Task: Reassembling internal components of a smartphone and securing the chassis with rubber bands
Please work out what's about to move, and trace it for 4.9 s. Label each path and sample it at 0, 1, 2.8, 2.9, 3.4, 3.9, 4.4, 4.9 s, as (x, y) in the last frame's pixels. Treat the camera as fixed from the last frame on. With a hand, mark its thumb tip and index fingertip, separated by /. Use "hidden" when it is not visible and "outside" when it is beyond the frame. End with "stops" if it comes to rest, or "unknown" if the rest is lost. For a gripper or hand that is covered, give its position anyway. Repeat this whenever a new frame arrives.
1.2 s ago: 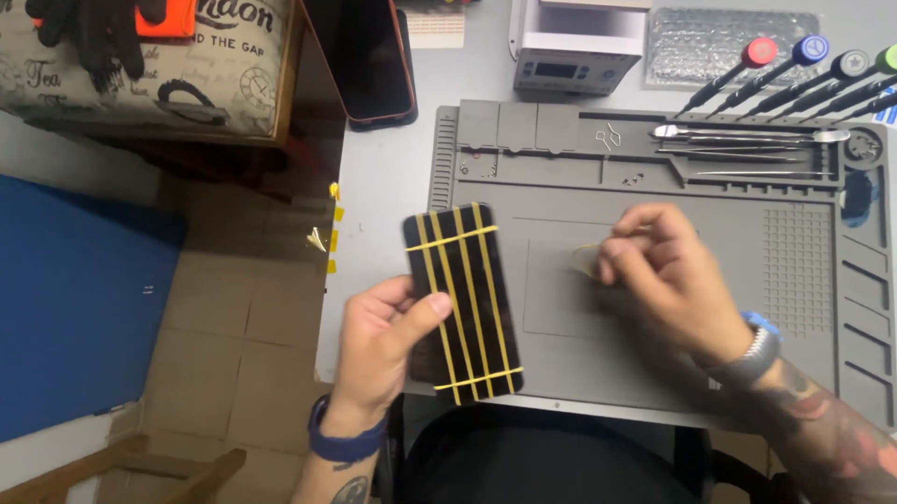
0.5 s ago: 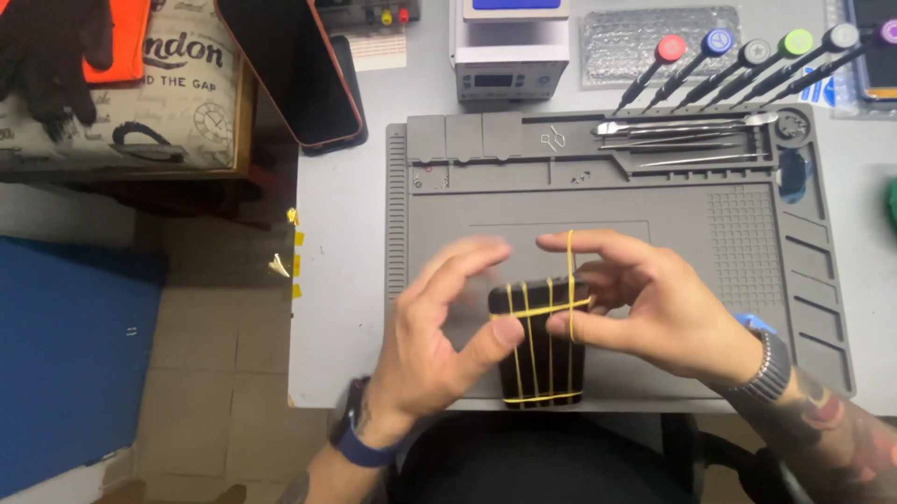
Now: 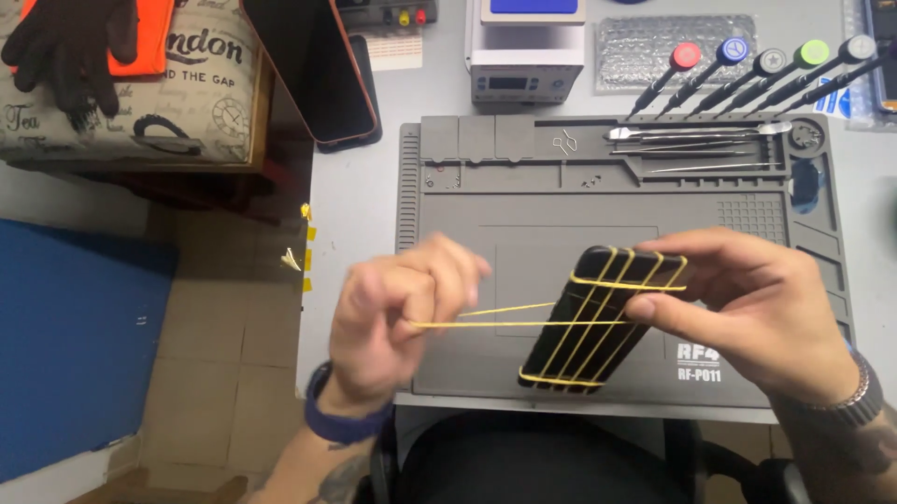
black smartphone wrapped in yellow bands: (603, 318) (539, 323) hidden (465, 275) (519, 275) (560, 413) (602, 337) (582, 314)
yellow rubber band: (512, 316) (541, 304) hidden (440, 272) (496, 281) (560, 458) (568, 370) (537, 343)
yellow rubber band: hidden hidden outside outside (607, 250) (574, 341) (521, 341) (527, 293)
left hand: (389, 287)/(406, 339) (566, 353)/(562, 253) unknown
right hand: (638, 321)/(639, 258) (594, 336)/(566, 303) outside (736, 11)/outside (588, 290)/(597, 212) (581, 400)/(548, 272) (635, 345)/(633, 273) (596, 327)/(616, 239)

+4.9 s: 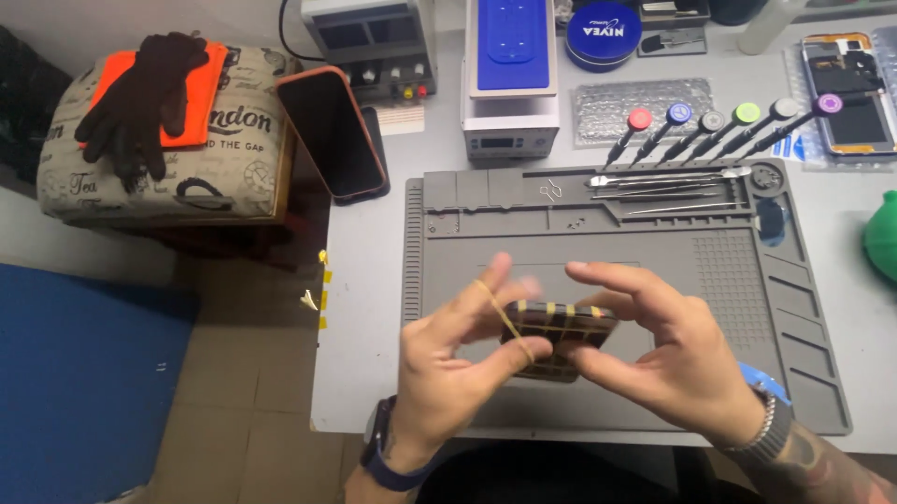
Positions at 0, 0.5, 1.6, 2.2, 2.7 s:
black smartphone wrapped in yellow bands: (555, 337) (523, 348) (557, 327) (553, 346) (712, 13)
yellow rubber band: (517, 364) (488, 340) (551, 318) (551, 342) (705, 12)
yellow rubber band: (505, 319) (537, 338) (586, 351) (600, 359) (763, 15)
left hand: (539, 348)/(493, 257) (531, 353)/(514, 315) (540, 343)/(526, 300) (483, 355)/(470, 285) (456, 404)/(411, 354)
right hand: (570, 349)/(579, 270) (571, 350)/(547, 320) (558, 372)/(572, 284) (586, 385)/(581, 278) (714, 77)/outside

